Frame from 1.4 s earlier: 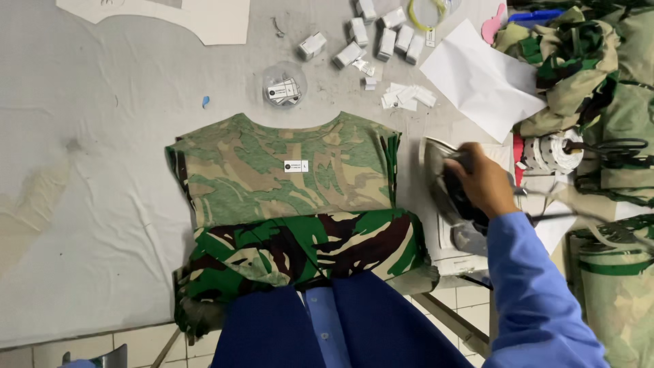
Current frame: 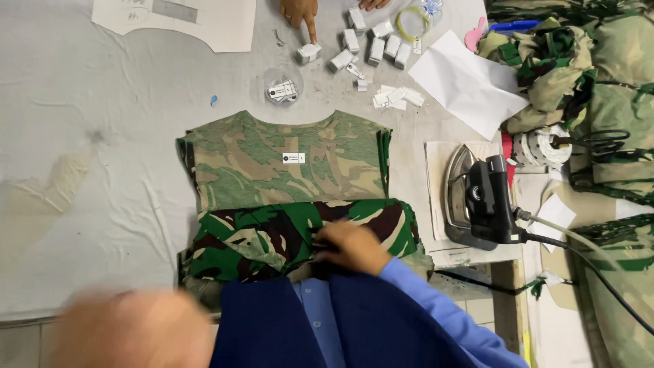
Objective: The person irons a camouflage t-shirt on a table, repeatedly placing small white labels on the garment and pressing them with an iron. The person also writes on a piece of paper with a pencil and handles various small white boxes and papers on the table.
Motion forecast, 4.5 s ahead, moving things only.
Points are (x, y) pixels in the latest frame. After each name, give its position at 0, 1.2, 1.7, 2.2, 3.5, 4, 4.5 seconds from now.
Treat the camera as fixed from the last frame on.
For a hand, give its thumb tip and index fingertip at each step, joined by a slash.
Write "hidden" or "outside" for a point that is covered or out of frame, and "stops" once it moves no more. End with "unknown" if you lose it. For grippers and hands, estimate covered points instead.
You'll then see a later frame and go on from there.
camouflage t-shirt: (312, 264) (312, 230) (311, 170) (307, 162) (305, 169) (304, 167) (292, 166)
left hand: (179, 312)/(164, 346) (272, 240)/(276, 232) (225, 166)/(217, 162) (224, 141)/(213, 143) (222, 138)/(214, 143) (224, 139)/(214, 144) (297, 188)/(293, 159)
right hand: (317, 258)/(316, 239) (339, 231)/(334, 223) (384, 164)/(381, 154) (366, 131)/(370, 130) (397, 79)/(392, 52) (390, 58)/(383, 40) (339, 165)/(340, 136)

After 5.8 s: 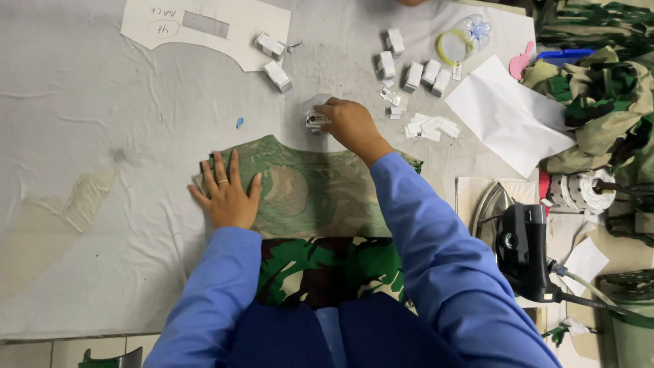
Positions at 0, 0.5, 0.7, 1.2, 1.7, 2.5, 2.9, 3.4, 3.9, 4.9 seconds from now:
black steam iron: (519, 245) (519, 245) (519, 245) (519, 245) (519, 245) (519, 245) (519, 245) (519, 245) (519, 245) (483, 233)
small white size label: (316, 120) (320, 174) (318, 177) (315, 181) (315, 180) (305, 185) (313, 198) (319, 190) stops
left hand: (259, 178)/(234, 153) (315, 183)/(304, 166) (323, 187)/(330, 188) (326, 188)/(334, 187) (310, 181)/(317, 178) (307, 186)/(310, 180) (313, 198)/(311, 188) (307, 192)/(268, 160) (308, 195)/(268, 160) (235, 182)/(223, 164)
right hand: (324, 130)/(318, 112) (320, 181)/(317, 163) (324, 189)/(321, 172) (326, 193)/(319, 178) (329, 192)/(324, 171) (330, 124)/(329, 121) (323, 200)/(324, 191) (326, 196)/(348, 186) (326, 195)/(352, 185) (468, 199)/(484, 194)

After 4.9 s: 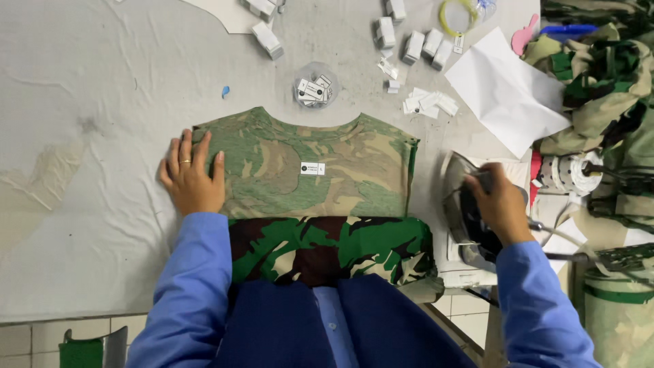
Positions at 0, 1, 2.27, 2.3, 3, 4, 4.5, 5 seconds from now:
black steam iron: (478, 212) (498, 220) (506, 221) stops
camouflage t-shirt: hidden hidden (320, 270) (322, 270) (316, 183) (308, 180) stops
small white size label: hidden hidden hidden hidden hidden hidden (306, 93) (318, 180)
left hand: (223, 156)/(210, 136) (299, 218)/(292, 211) (305, 259)/(299, 251) (306, 263)/(298, 254) (251, 139)/(234, 137) (273, 142)/(256, 109) (292, 159)/(276, 127) (315, 188)/(305, 180)
right hand: (466, 178)/(482, 173) (509, 178)/(522, 180) (331, 258)/(333, 250) (337, 257)/(337, 247) (375, 140)/(384, 138) (356, 118)/(363, 101) (310, 86)/(311, 81) (325, 180)/(330, 177)

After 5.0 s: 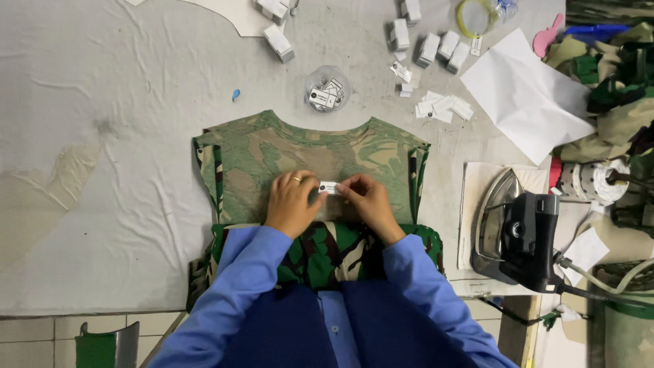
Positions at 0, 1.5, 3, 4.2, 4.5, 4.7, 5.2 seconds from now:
black steam iron: (519, 234) (519, 234) (507, 226) (516, 229) stops
camouflage t-shirt: hidden hidden hidden (328, 266) (331, 203) (325, 192) (318, 198)
left hand: (326, 197)/(317, 188) (308, 177)/(272, 140) (297, 221)/(293, 214) (317, 264)/(305, 248) (257, 169)/(257, 159) (264, 153)/(247, 148) (278, 145)/(274, 121)
right hand: (337, 188)/(342, 186) (353, 184)/(372, 165) (514, 191)/(534, 189) (353, 263)/(358, 246) (408, 175)/(406, 162) (390, 159)/(399, 154) (379, 109)/(384, 101)

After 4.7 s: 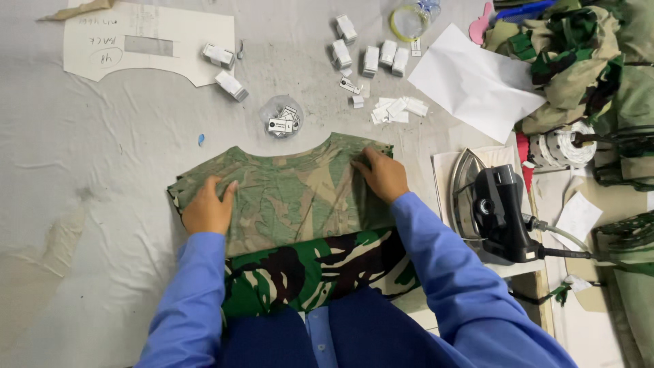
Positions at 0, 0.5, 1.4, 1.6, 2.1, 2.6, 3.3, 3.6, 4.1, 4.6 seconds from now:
black steam iron: (494, 208) (494, 208) (494, 208) (494, 208) (494, 208) (494, 208) (282, 198) (349, 187) (489, 207) (501, 211)
left hand: (236, 186)/(220, 184) (243, 176)/(234, 154) (264, 199)/(233, 173) (282, 200)/(243, 170) (286, 202)/(243, 169) (250, 191)/(224, 166) (191, 190)/(178, 177) (217, 214)/(192, 195) (271, 238)/(269, 231) (309, 287)/(305, 281)
right hand: (356, 166)/(364, 160) (332, 123)/(334, 114) (310, 193)/(324, 184) (305, 194)/(324, 182) (305, 192)/(323, 179) (439, 169)/(462, 152) (246, 214)/(241, 184) (322, 181)/(331, 157) (488, 172)/(535, 152) (321, 278)/(326, 274)

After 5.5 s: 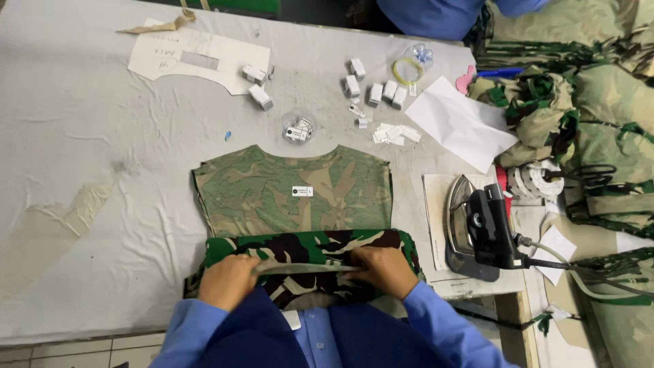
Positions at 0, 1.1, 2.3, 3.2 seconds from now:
camouflage t-shirt: (304, 272) (301, 215) (307, 205) (307, 205)
left hand: (252, 279)/(258, 268) (246, 167)/(234, 161) (274, 192)/(263, 165) (278, 190)/(265, 163)
right hand: (347, 278)/(360, 265) (363, 164)/(366, 154) (464, 140)/(453, 159) (465, 144)/(464, 146)

